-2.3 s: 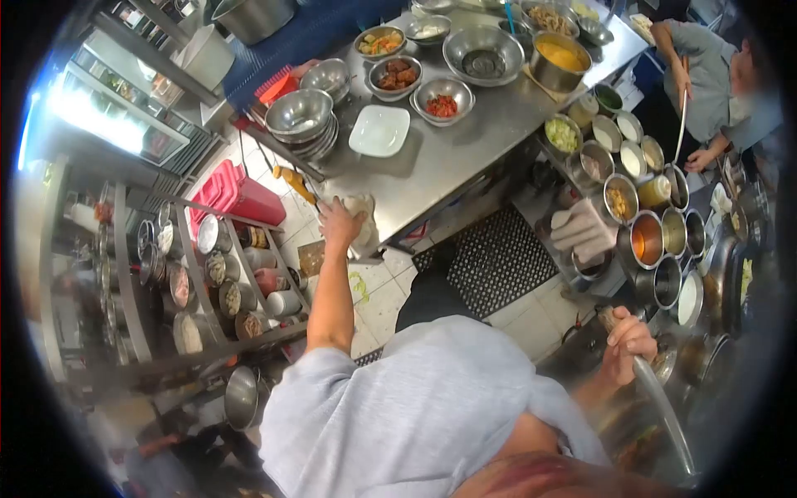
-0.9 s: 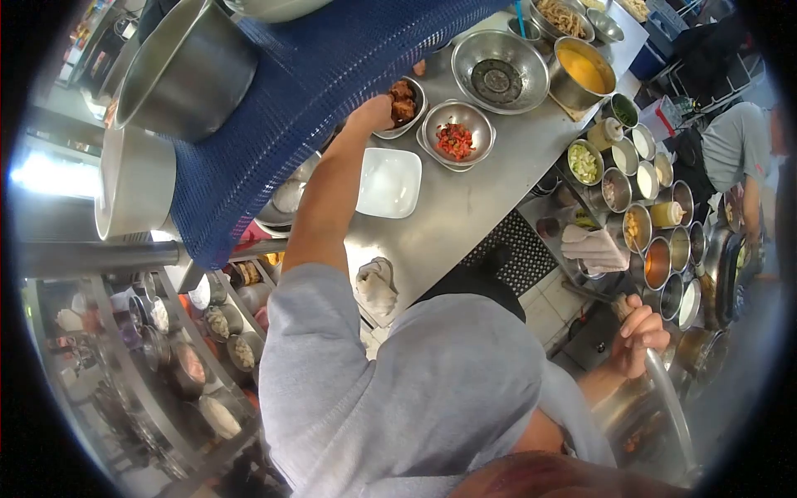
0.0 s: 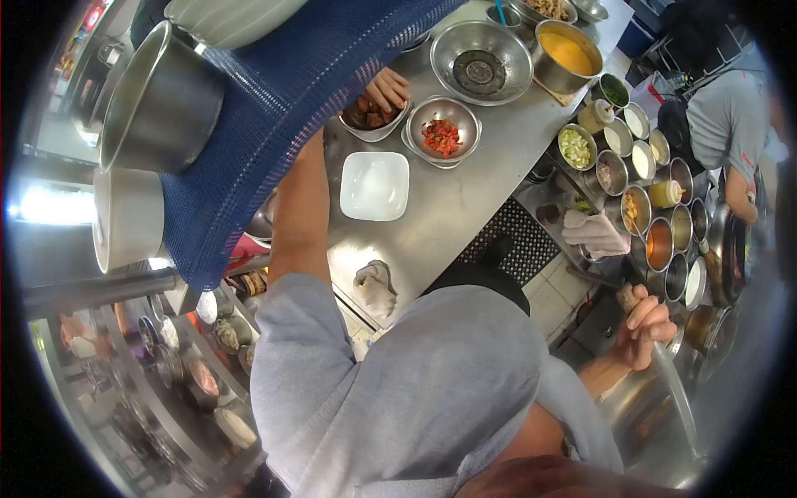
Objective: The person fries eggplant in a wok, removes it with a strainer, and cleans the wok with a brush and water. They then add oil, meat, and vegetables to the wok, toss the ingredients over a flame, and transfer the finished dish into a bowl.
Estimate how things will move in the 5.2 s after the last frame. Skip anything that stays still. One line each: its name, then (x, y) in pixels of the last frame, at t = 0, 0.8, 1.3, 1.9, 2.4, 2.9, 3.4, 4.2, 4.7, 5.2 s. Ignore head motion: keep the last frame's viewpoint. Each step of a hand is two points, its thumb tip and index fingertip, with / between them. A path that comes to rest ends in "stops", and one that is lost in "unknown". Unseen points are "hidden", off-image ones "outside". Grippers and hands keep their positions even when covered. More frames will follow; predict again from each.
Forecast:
long steel ladle: (674, 383) (671, 395) (663, 390) (655, 411) (654, 412) (654, 410) (655, 406) (655, 411) stops
left hand: (305, 112)/(297, 101) (355, 94)/(354, 107) (488, 285)/(504, 270) (493, 278)/(504, 261) (492, 281)/(501, 264) (487, 283)/(496, 265) (487, 284)/(494, 267) (485, 288)/(492, 271) stops
right hand: (648, 333)/(646, 337) (632, 341)/(639, 339) (633, 337)/(629, 341) (623, 352)/(627, 357) (622, 354)/(626, 358) (620, 353)/(624, 356) (618, 350)/(624, 355) (619, 355)/(626, 354) (620, 358)/(622, 361) (612, 359)/(622, 357)

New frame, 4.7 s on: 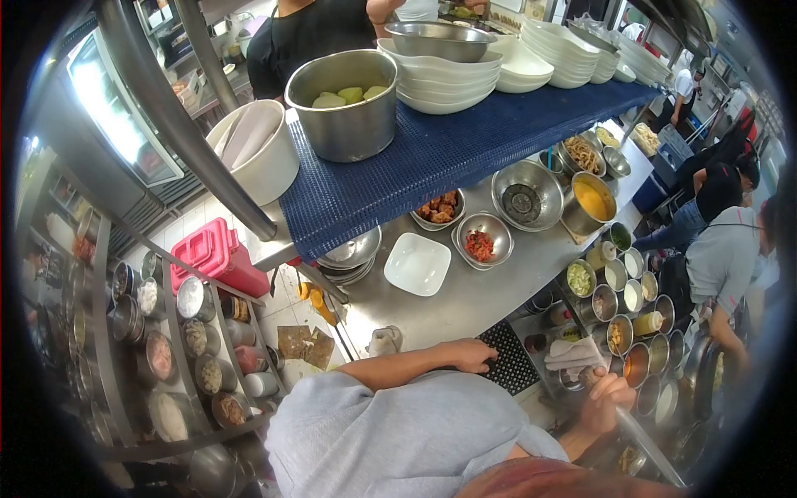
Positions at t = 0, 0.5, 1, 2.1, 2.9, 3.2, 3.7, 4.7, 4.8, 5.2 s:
long steel ladle: (643, 438) (640, 441) (638, 441) (667, 452) hidden hidden outside (588, 478) stops
left hand: (486, 370)/(492, 360) (485, 371)/(491, 361) (483, 372)/(489, 361) (547, 402)/(548, 397) outside outside (549, 480)/(560, 471) (482, 325)/(494, 331) stops
right hand: (610, 396)/(612, 399) (603, 401)/(612, 398) (604, 400)/(606, 401) (605, 452)/(608, 447) outside outside outside (534, 451)/(536, 449) (539, 448)/(540, 447) (546, 447)/(551, 443)

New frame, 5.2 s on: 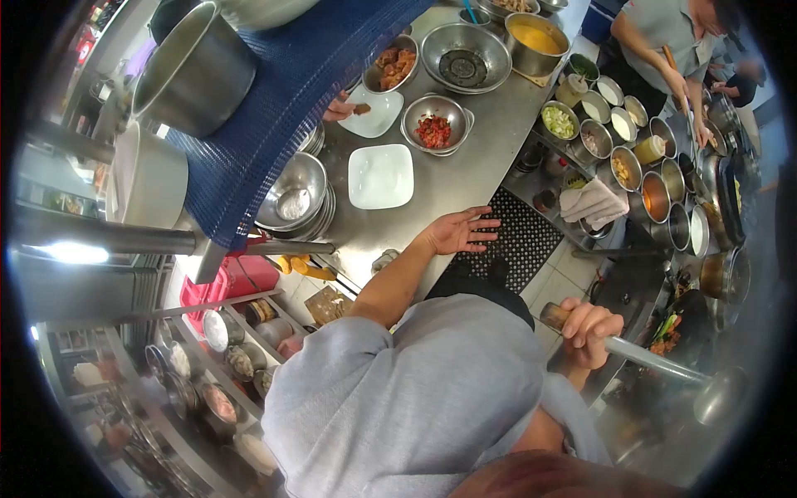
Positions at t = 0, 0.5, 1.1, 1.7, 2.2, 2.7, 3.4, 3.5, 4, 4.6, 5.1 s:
long steel ladle: (656, 362) (662, 358) (658, 367) (655, 361) (652, 352) (653, 363) (638, 449) (634, 460) (646, 458) (664, 446) (619, 493)
black wok: (679, 330) (679, 330) (679, 330) (679, 330) (679, 330) (679, 330) (679, 330) (679, 330) (681, 377) (705, 385) (692, 394)
handful of fried meat pieces: hidden hidden hidden hidden (378, 166) (385, 177) (639, 314) (678, 334) (691, 366) hidden hidden
left hand: (475, 211)/(491, 210) (449, 162)/(446, 152) (423, 119)/(416, 113) (416, 184)/(412, 177) (365, 195)/(358, 191) (385, 182)/(375, 165) (630, 330)/(642, 311) (667, 349)/(682, 325) (671, 334)/(674, 332) (721, 369)/(723, 369) (666, 434)/(671, 436)
right hand: (595, 337)/(599, 330) (597, 340)/(598, 336) (595, 347)/(600, 343) (596, 346)/(598, 343) (594, 344)/(596, 339) (596, 355)/(598, 351) (605, 418)/(610, 411) (605, 426)/(610, 421) (629, 437)/(633, 433) (642, 431)/(642, 425) (611, 470)/(609, 467)

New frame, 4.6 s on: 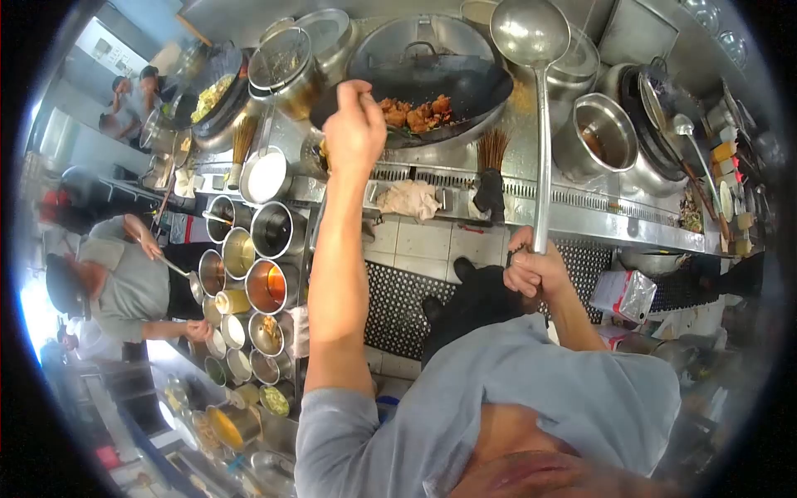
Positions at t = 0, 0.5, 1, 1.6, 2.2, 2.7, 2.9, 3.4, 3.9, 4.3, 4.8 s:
long steel ladle: (543, 143) (615, 104) (654, 138) (626, 87) (263, 248) (219, 272) (216, 288) (212, 288) (220, 213) (404, 76) (445, 140)
black wok: (413, 102) (424, 60) stops
off-white cloth: (451, 485) (451, 485) (451, 485) (451, 485) (451, 485) (451, 485) (451, 485) (406, 480) (302, 321) (352, 200) (399, 123)
left hand: (371, 103)/(367, 96) (511, 83)/(510, 68) (552, 61)/(550, 59) (548, 111)/(545, 110) (387, 360)/(387, 356) (504, 466)/(505, 466) (485, 493)/(492, 491) (403, 481)/(397, 472) (286, 334)/(297, 303) (344, 188)/(364, 183) (403, 114)/(404, 113)
right hand: (524, 257)/(516, 246) (594, 193)/(589, 188) (625, 201)/(620, 197) (600, 160)/(599, 157) (316, 278)/(307, 262) (263, 278)/(261, 261) (241, 274)/(242, 270) (224, 283)/(228, 285) (264, 213)/(249, 227) (438, 136)/(432, 121) (499, 213)/(493, 166)

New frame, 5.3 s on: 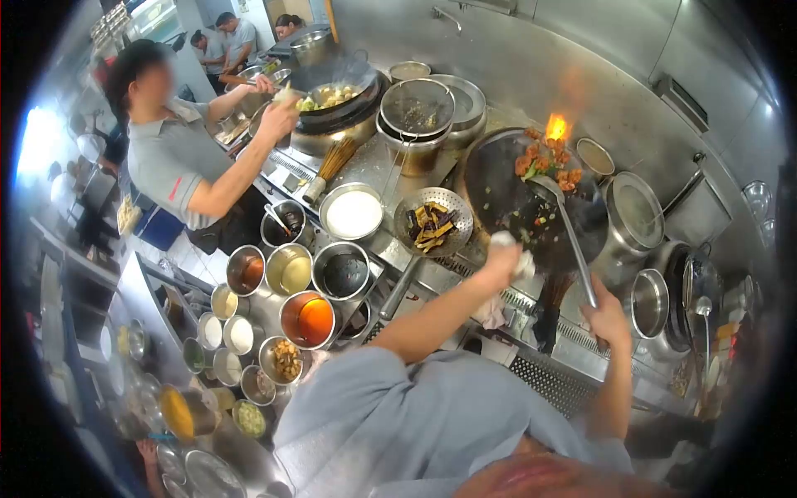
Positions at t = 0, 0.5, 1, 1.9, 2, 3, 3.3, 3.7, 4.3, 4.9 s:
long steel ladle: (573, 243) (572, 227) (563, 222) (579, 233) (584, 247) (583, 242) (564, 225) (561, 223) (566, 242) (571, 247)
off-white cloth: (512, 253) (502, 256) (510, 244) (500, 266) (504, 250) (508, 222) (509, 222) (508, 222) (513, 231) (516, 232)
left hand: (518, 246)/(519, 241) (515, 258)/(515, 253) (514, 249)/(515, 245) (509, 258)/(511, 251) (509, 247)/(511, 244) (514, 218)/(516, 219) (514, 218)/(515, 220) (515, 216)/(517, 219) (517, 232)/(519, 232) (519, 231)/(521, 231)
right hand: (589, 308)/(595, 279) (584, 287)/(589, 257) (583, 288)/(584, 259) (584, 292)/(591, 263) (596, 310)/(601, 278) (579, 295)/(589, 272) (567, 276)/(575, 252) (562, 279)/(571, 254) (580, 296)/(584, 265) (585, 303)/(590, 271)

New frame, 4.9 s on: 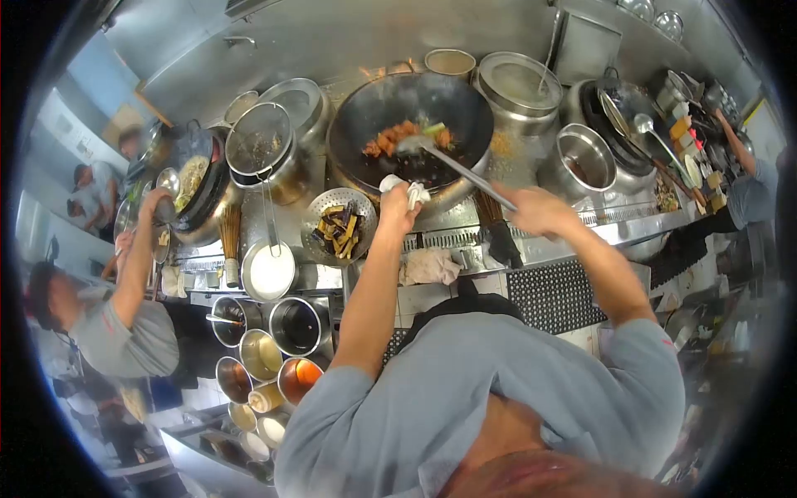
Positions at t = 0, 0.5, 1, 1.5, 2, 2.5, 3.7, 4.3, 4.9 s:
long steel ladle: (463, 172) (477, 189) (493, 167) (463, 160) (467, 168) (505, 146) (425, 216) (516, 261) (567, 469)
black wok: (411, 134) (412, 137) (407, 126) (412, 135) (411, 135) (405, 131) (424, 139) (488, 195) (594, 402)
off-white cloth: (406, 190) (404, 201) (394, 187) (404, 193) (401, 188) (400, 207) (405, 227) (427, 280) (523, 396)
left hand: (408, 187)/(411, 185) (406, 192)/(408, 190) (399, 185)/(400, 183) (408, 192)/(412, 188) (405, 185)/(409, 185) (405, 202)/(389, 198) (416, 220)/(415, 221) (434, 281)/(437, 270) (526, 397)/(524, 398)
right hand: (513, 213)/(499, 179) (544, 237)/(524, 199) (533, 227)/(526, 192) (509, 202)/(494, 171) (520, 215)/(505, 184) (516, 187)/(512, 178) (476, 285)/(473, 300) (513, 331)/(509, 318) (526, 493)/(531, 484)

